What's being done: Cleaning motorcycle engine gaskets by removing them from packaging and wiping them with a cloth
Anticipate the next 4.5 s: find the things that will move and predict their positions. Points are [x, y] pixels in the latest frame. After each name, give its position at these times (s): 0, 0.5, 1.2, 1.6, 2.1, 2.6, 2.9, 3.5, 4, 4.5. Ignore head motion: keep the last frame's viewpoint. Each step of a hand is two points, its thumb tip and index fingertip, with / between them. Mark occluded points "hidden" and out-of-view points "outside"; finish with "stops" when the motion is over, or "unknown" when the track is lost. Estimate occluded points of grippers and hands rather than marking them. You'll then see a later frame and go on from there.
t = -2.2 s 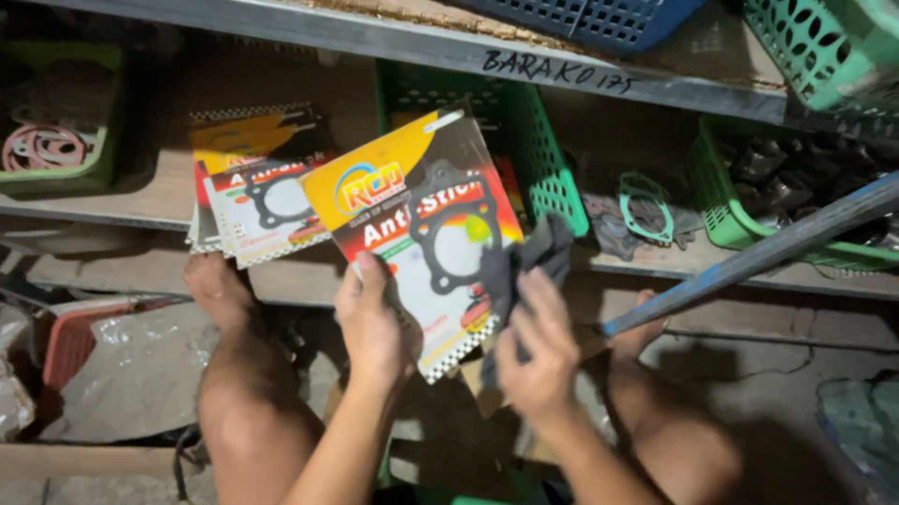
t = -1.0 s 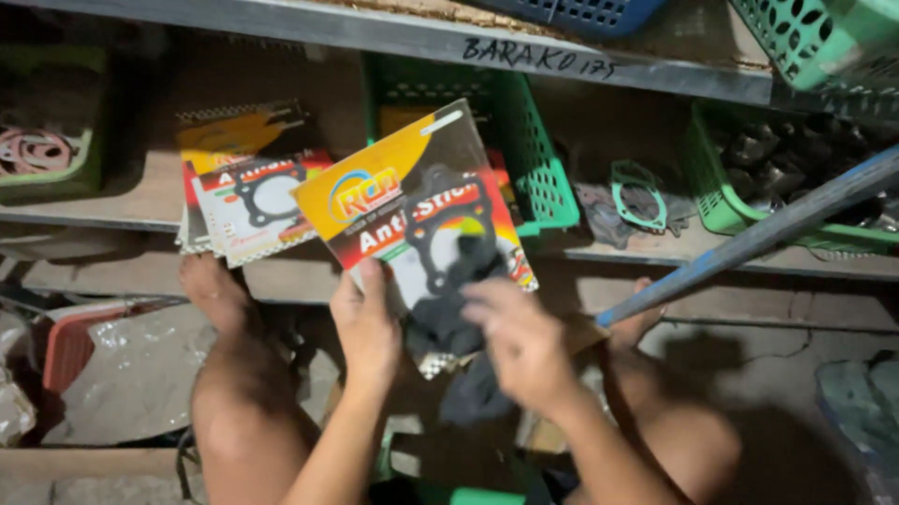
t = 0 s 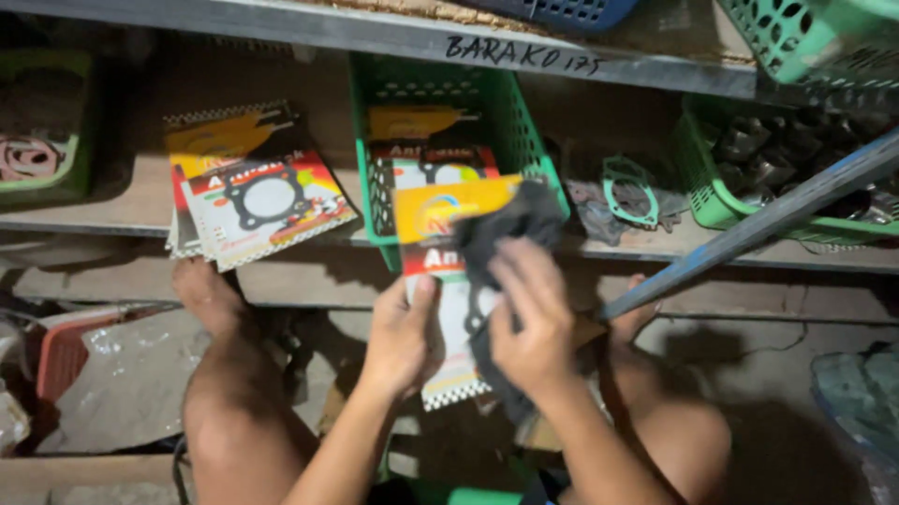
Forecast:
yellow and red Anti-Stick gasket package: [466, 289] [494, 314] [489, 316] [488, 312] [490, 311] [488, 314] [481, 309] [471, 290] [482, 287] [466, 282]
dark gray cloth: [508, 267] [544, 273] [500, 265] [512, 256] [530, 259] [538, 262] [525, 261] [515, 252] [497, 265] [534, 312]
left hand: [426, 283]/[441, 305] [484, 316]/[478, 312] [474, 314]/[467, 309] [476, 314]/[472, 311] [480, 315]/[475, 313] [475, 316]/[474, 314] [455, 313]/[459, 301] [429, 293]/[444, 292] [424, 294]/[449, 290] [407, 278]/[425, 288]
right hand: [499, 291]/[484, 259] [538, 265]/[525, 228] [488, 292]/[464, 259] [510, 282]/[485, 248] [525, 271]/[507, 236] [541, 272]/[542, 231] [512, 293]/[505, 251] [491, 296]/[506, 249] [465, 324]/[466, 282] [532, 286]/[559, 245]

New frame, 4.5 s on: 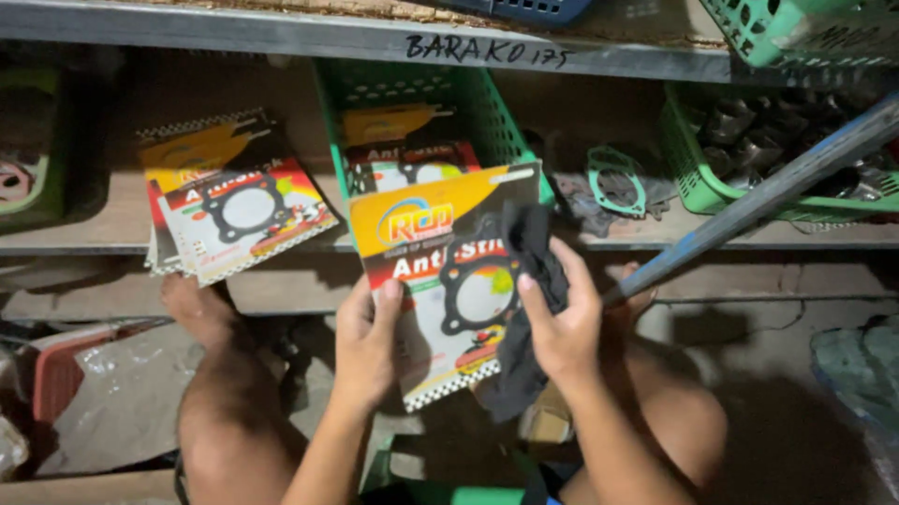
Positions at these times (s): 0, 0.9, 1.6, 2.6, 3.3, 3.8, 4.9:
yellow and red Anti-Stick gasket package: [454, 281] [414, 323] [415, 324] [435, 349] [425, 334] [425, 336] [453, 346]
dark gray cloth: [525, 309] [547, 310] [525, 307] [456, 309] [488, 328] [477, 323] [481, 301]
left hand: [392, 280]/[412, 288] [352, 283]/[349, 288] [351, 288]/[353, 288] [430, 331]/[428, 324] [409, 303]/[407, 302] [417, 301]/[420, 301] [438, 323]/[438, 315]
right hand: [521, 282]/[548, 239] [554, 287]/[541, 261] [541, 290]/[520, 267] [480, 311]/[464, 290] [505, 293]/[489, 272] [499, 291]/[483, 262] [501, 307]/[479, 278]

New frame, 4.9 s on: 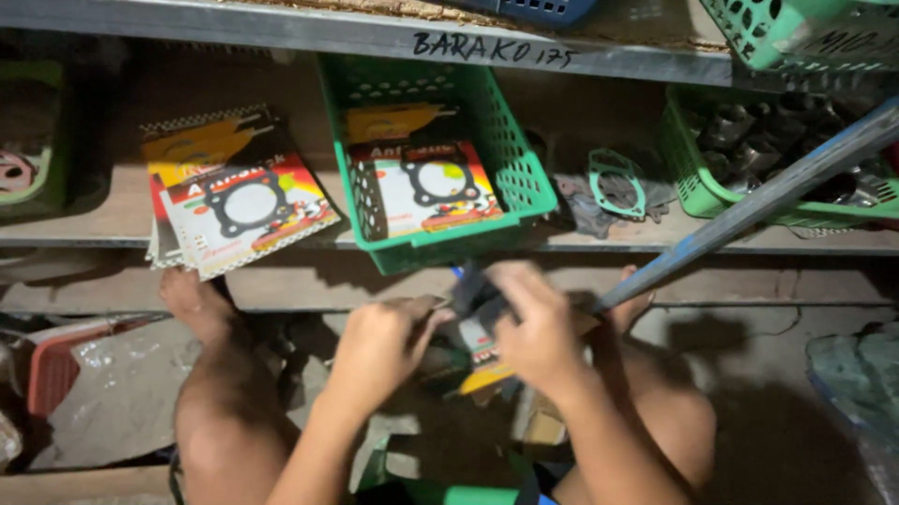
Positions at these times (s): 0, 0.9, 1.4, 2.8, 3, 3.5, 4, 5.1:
yellow and red Anti-Stick gasket package: [452, 345] [438, 305] [423, 306] [387, 284] [389, 288] [400, 296] [442, 338] [408, 295]
dark gray cloth: [480, 300] [461, 281] [522, 303] [523, 278] [537, 256] [520, 268] [467, 300] [481, 298]
left hand: [438, 322]/[438, 314] [426, 305]/[428, 301] [376, 291]/[377, 286] [262, 261]/[279, 289] [271, 259]/[285, 285] [288, 259]/[298, 274] [438, 322]/[415, 310] [348, 265]/[351, 284]
right hand: [501, 306]/[479, 278] [467, 294]/[455, 268] [548, 247]/[542, 247] [521, 265]/[525, 236] [562, 256]/[558, 220] [526, 278]/[522, 242] [475, 315]/[472, 291] [482, 276]/[498, 248]

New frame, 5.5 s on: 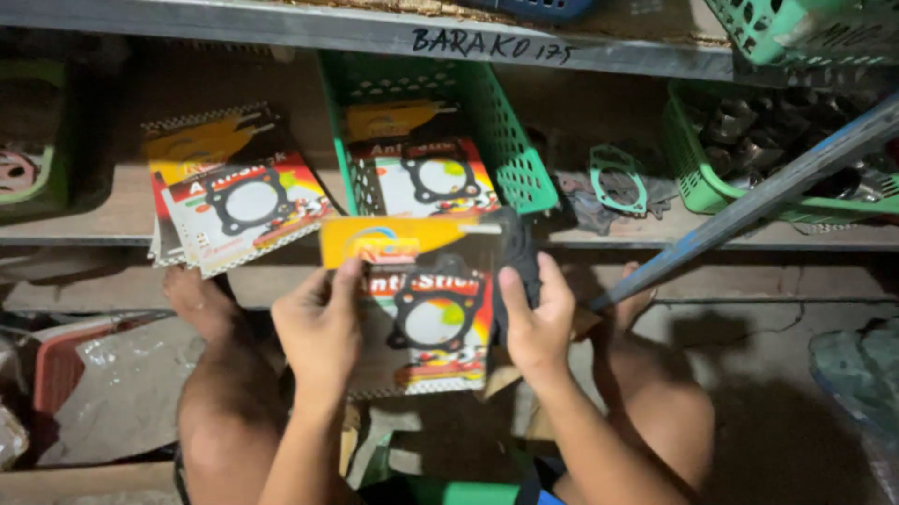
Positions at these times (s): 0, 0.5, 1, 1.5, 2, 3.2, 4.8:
yellow and red Anti-Stick gasket package: [417, 304] [359, 256] [429, 191] [394, 177] [410, 154] [413, 162] [413, 162]
dark gray cloth: [515, 274] [482, 342] [491, 329] [467, 340] [502, 306] [494, 296] [302, 382]
yellow and red Anti-Stick gasket package: [243, 191] [243, 191] [243, 191] [243, 191] [243, 191] [243, 191] [225, 239]
left hand: [353, 264]/[359, 289] [290, 246]/[301, 252] [364, 270]/[379, 284] [327, 263]/[350, 262] [371, 239]/[345, 230] [370, 221]/[366, 225] [161, 289]/[225, 268]
right hand: [498, 274]/[512, 255] [464, 307]/[471, 297] [519, 271]/[522, 261] [480, 276]/[466, 269] [502, 230]/[495, 245] [490, 239]/[488, 232] [304, 287]/[294, 303]

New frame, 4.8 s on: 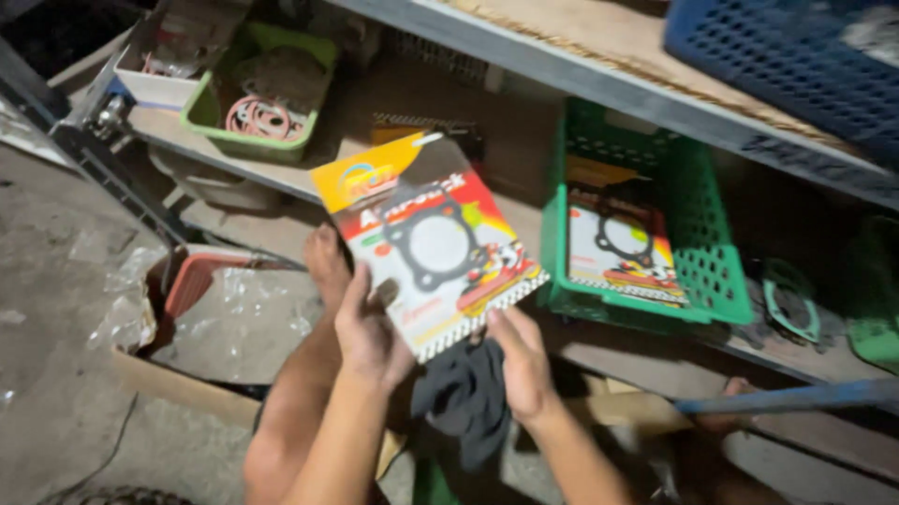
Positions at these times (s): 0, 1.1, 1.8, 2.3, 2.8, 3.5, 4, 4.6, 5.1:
dark gray cloth: [464, 397] [620, 374] [679, 397] [668, 399] [656, 387] [629, 385] [605, 397] [614, 385] [653, 358]
yellow and red Anti-Stick gasket package: [427, 244] [581, 349] [616, 400] [620, 395] [621, 379] [603, 366] [600, 357] [624, 333] [581, 287]
left hand: [360, 270]/[401, 265] [545, 342]/[575, 333] [600, 409]/[619, 387] [596, 390]/[616, 372] [583, 371]/[599, 354] [556, 357]/[573, 362] [541, 336]/[566, 343] [580, 335]/[592, 337] [541, 306]/[557, 306]
right hand: [489, 311]/[471, 321] [637, 357]/[643, 314] [653, 355]/[645, 313] [651, 387]/[646, 344] [636, 404]/[637, 355] [601, 407]/[605, 355] [573, 437]/[580, 392] [587, 432]/[582, 407] [633, 411]/[621, 379]

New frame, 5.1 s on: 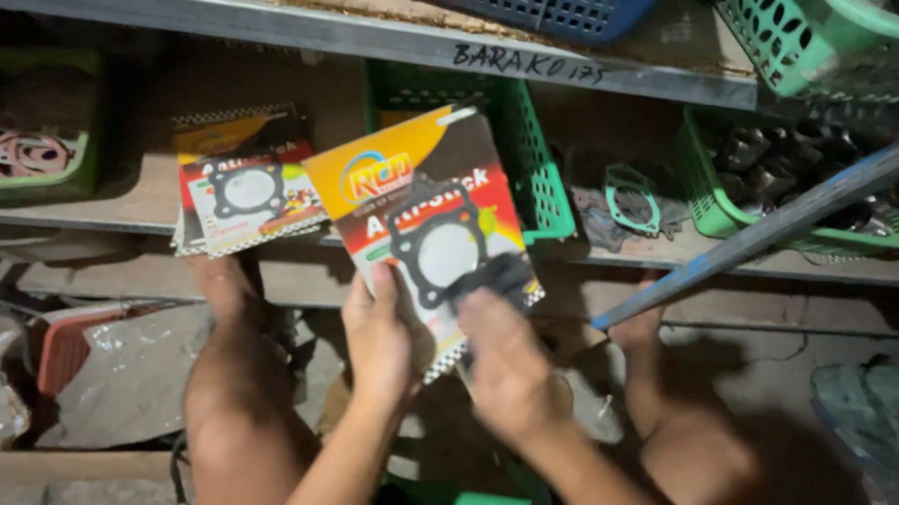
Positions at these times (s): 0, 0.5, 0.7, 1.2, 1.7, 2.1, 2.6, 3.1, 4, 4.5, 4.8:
dark gray cloth: [489, 290] [453, 304] [486, 323] [515, 302] [493, 284] [507, 277] [479, 292] [444, 325] [526, 283] [535, 275] [500, 312]
yellow and red Anti-Stick gasket package: [426, 238] [417, 222] [409, 227] [429, 234] [444, 247] [454, 250] [452, 250] [400, 222] [400, 220] [481, 282] [483, 280]
left hand: [374, 269]/[399, 263] [368, 265]/[390, 255] [367, 268]/[387, 257] [391, 270]/[406, 263] [401, 271]/[416, 267] [411, 276]/[427, 275] [407, 278]/[425, 270] [353, 268]/[374, 259] [364, 261]/[376, 261] [426, 283]/[439, 297] [418, 283]/[443, 292]
right hand: [481, 348]/[459, 320] [447, 356]/[429, 326] [496, 314]/[471, 289] [502, 305]/[486, 271] [467, 323]/[449, 300] [479, 321]/[466, 282] [462, 337]/[446, 291] [434, 384]/[408, 356] [544, 283]/[522, 238] [552, 272]/[548, 251] [462, 347]/[439, 304]

